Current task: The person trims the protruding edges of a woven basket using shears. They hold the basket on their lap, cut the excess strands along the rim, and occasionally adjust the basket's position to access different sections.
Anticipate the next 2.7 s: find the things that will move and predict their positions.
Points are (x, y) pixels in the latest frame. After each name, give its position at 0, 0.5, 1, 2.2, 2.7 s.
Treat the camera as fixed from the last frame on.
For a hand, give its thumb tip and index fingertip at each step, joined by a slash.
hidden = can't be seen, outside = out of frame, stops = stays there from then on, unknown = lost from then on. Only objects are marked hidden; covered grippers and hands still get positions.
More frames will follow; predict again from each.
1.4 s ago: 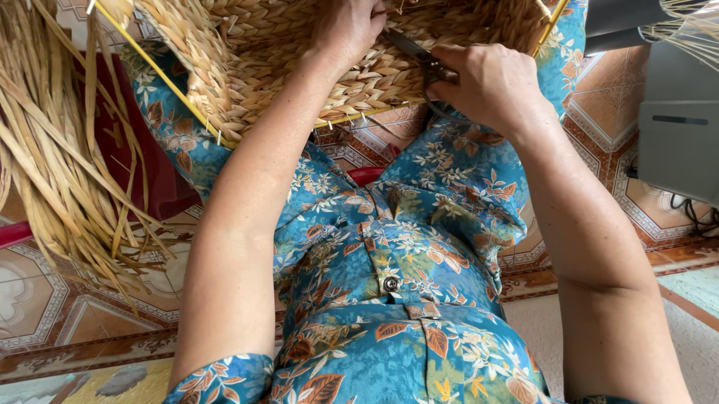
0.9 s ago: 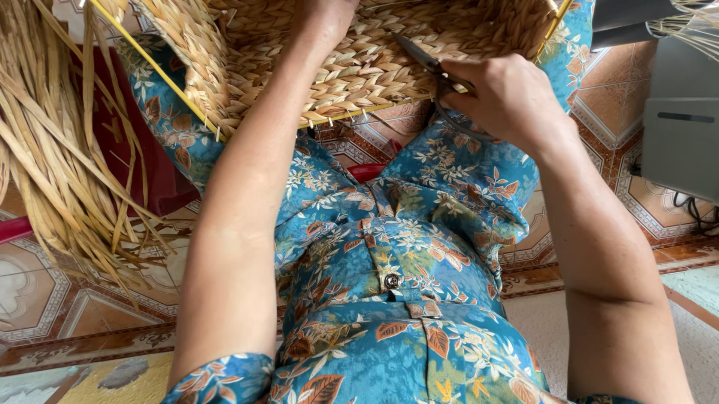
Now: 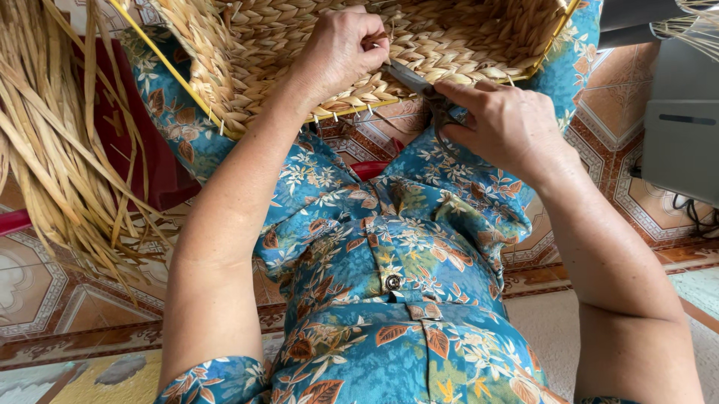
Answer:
metal shears with dark handles: (431, 94) (456, 87) (425, 91) (406, 77) (405, 75)
left hand: (384, 45)/(378, 43) (387, 50)/(384, 46) (384, 47)/(382, 44) (366, 37)/(362, 34) (367, 42)/(363, 37)
right hand: (444, 132)/(441, 81) (461, 128)/(463, 75) (435, 126)/(428, 79) (417, 113)/(413, 64) (412, 107)/(407, 63)

